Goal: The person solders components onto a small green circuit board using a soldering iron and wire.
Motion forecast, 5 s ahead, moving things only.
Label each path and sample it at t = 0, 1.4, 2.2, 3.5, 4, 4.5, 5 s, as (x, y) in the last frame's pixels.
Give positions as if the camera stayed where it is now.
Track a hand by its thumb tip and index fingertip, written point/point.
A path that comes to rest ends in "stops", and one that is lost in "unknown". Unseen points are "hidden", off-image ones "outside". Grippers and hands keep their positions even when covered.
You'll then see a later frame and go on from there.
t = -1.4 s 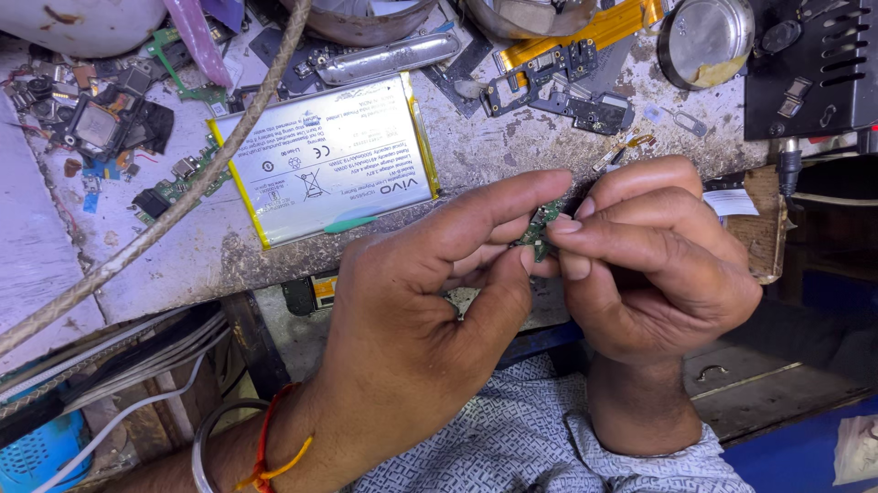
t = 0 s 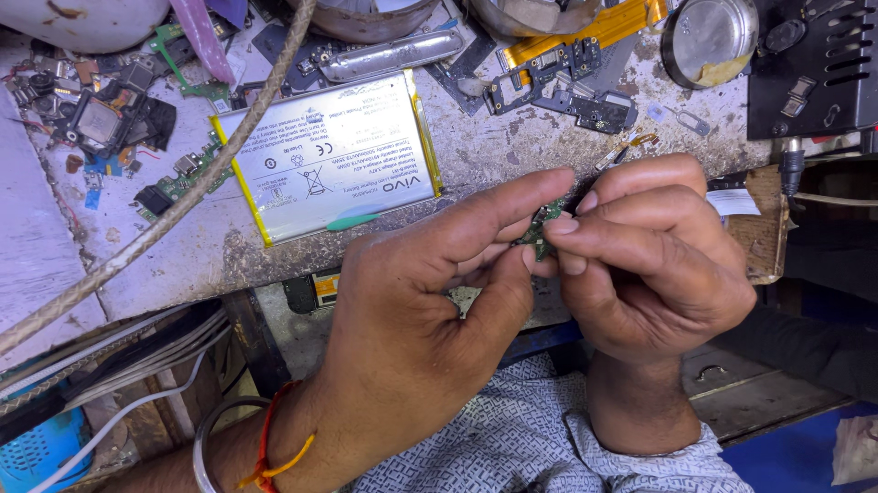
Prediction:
small thin metal blade: hidden hidden hidden hidden (566, 238) (554, 232) (546, 237)
left hand: (530, 258)/(555, 170) (530, 258)/(553, 171) (525, 261)/(554, 175) (539, 255)/(568, 165) (538, 256)/(562, 172) (525, 247)/(530, 172) (522, 262)/(533, 197)
right hand: (555, 234)/(568, 223) (558, 228)/(566, 221) (554, 230)/(566, 226) (671, 206)/(694, 188) (604, 249)/(635, 213) (567, 243)/(592, 224) (552, 237)/(572, 223)

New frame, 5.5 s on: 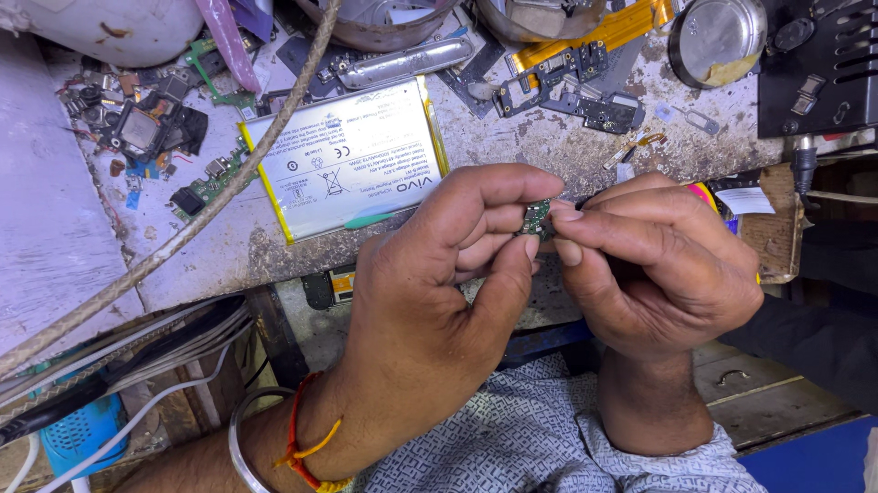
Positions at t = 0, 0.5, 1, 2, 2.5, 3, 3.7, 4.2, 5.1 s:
left hand: (522, 251)/(532, 188) (529, 230)/(545, 165) (532, 240)/(542, 170) (532, 233)/(552, 163) (532, 233)/(547, 169) (532, 229)/(553, 163) (522, 239)/(537, 176) (536, 230)/(554, 156) (521, 234)/(546, 168)

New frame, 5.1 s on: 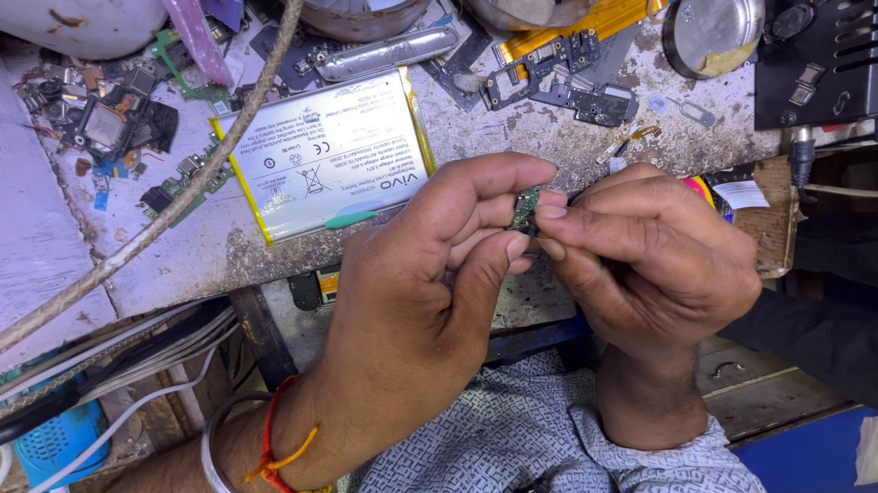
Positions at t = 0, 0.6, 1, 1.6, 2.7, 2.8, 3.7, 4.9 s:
small green circuit board: (525, 210) (527, 216) (525, 215) (527, 219) (528, 217) (527, 217) (530, 235) (526, 250)
small thin metal blade: hidden hidden (541, 228) hidden hidden hidden (571, 232) (582, 274)
left hand: (507, 238)/(532, 170) (503, 243)/(532, 179) (518, 246)/(534, 166) (514, 245)/(535, 170) (514, 240)/(539, 162) (506, 249)/(530, 173) (511, 245)/(567, 175) (553, 269)/(549, 246)
right hand: (534, 226)/(557, 210) (533, 229)/(556, 219) (549, 231)/(568, 214) (544, 226)/(563, 211) (544, 221)/(566, 208) (542, 221)/(565, 208) (593, 231)/(617, 207) (593, 277)/(632, 271)

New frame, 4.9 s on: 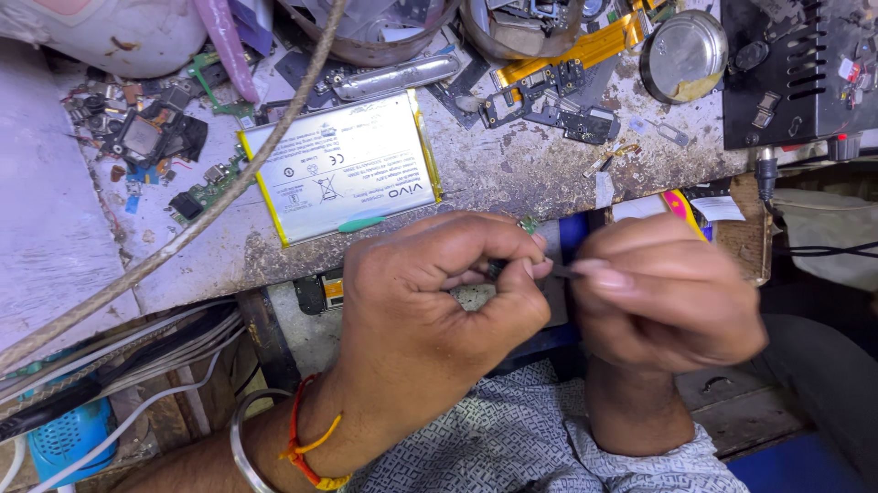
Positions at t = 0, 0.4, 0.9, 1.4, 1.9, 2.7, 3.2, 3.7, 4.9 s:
small green circuit board: (513, 249) (527, 339) (531, 284) (535, 225) (515, 226) (515, 224) (517, 225) stops
small thin metal blade: (564, 271) (629, 221) (639, 214) (605, 252) (542, 222) (536, 227) hidden hidden (539, 229)
left hand: (538, 267)/(533, 245) (572, 358)/(561, 350) (573, 381)/(624, 397) (524, 267)/(548, 163) (515, 250)/(525, 169) (510, 244)/(530, 170) stops
right hand: (573, 274)/(607, 268) (655, 225)/(675, 216) (658, 212)/(668, 182) (619, 240)/(642, 234) (566, 235)/(575, 217) (545, 230)/(555, 213) (542, 234)/(552, 214) (542, 233)/(550, 214) (559, 230)/(565, 208)

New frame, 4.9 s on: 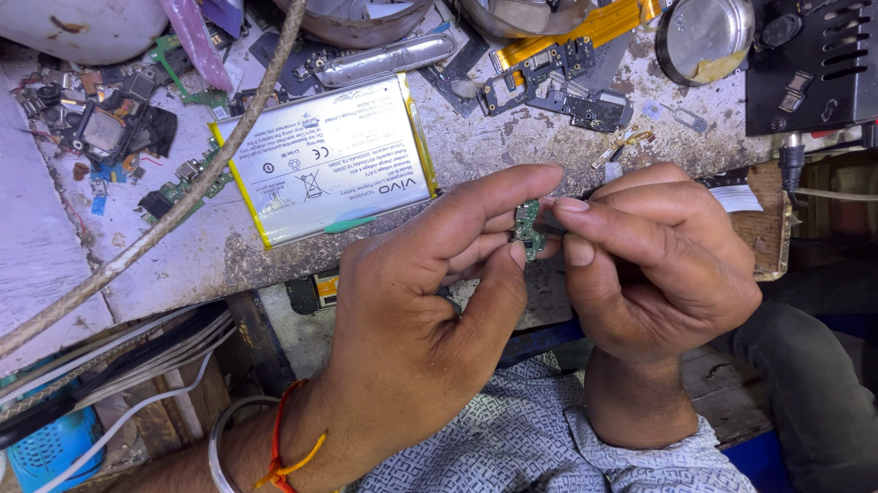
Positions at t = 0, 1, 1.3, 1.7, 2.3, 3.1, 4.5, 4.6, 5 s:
small green circuit board: (528, 229) (529, 231) (530, 233) (530, 233) (531, 233) (529, 228) (549, 251) stops
left hand: (518, 250)/(545, 168) (518, 255)/(548, 170) (520, 251)/(548, 170) (519, 253)/(544, 171) (520, 254)/(549, 173) (528, 259)/(544, 171) (550, 259)/(555, 228) (552, 259)/(558, 233) (550, 259)/(563, 233)
right hand: (570, 227)/(577, 203) (560, 226)/(570, 207) (560, 229)/(568, 209) (562, 223)/(572, 203) (562, 228)/(572, 208) (593, 234)/(593, 217) (559, 244)/(593, 241) stops

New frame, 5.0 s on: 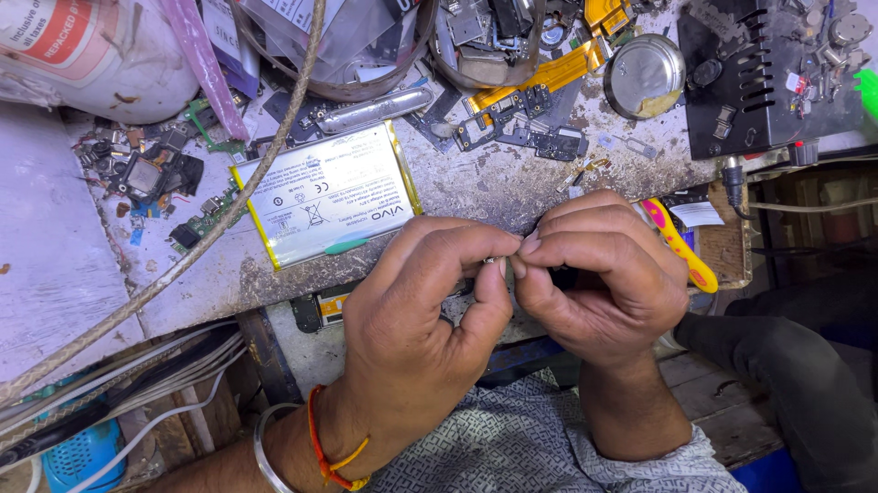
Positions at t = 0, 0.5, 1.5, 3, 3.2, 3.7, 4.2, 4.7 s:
small green circuit board: (494, 260) (497, 261) (498, 245) (436, 286) (501, 263) (515, 255) (506, 242) (507, 243)
small thin metal blade: hidden hidden hidden hidden hidden (574, 251) (540, 241) (541, 238)
left hand: (500, 263)/(503, 240) (500, 263)/(507, 239) (492, 262)/(490, 230) (427, 278)/(439, 241) (484, 297)/(491, 236) (502, 278)/(519, 234) (498, 267)/(509, 214) (499, 266)/(510, 217)
right hand: (512, 253)/(537, 246) (514, 253)/(543, 246) (520, 245)/(547, 232) (582, 221)/(596, 196) (557, 197)/(565, 180) (575, 231)/(596, 238) (554, 239)/(573, 229) (564, 241)/(578, 224)

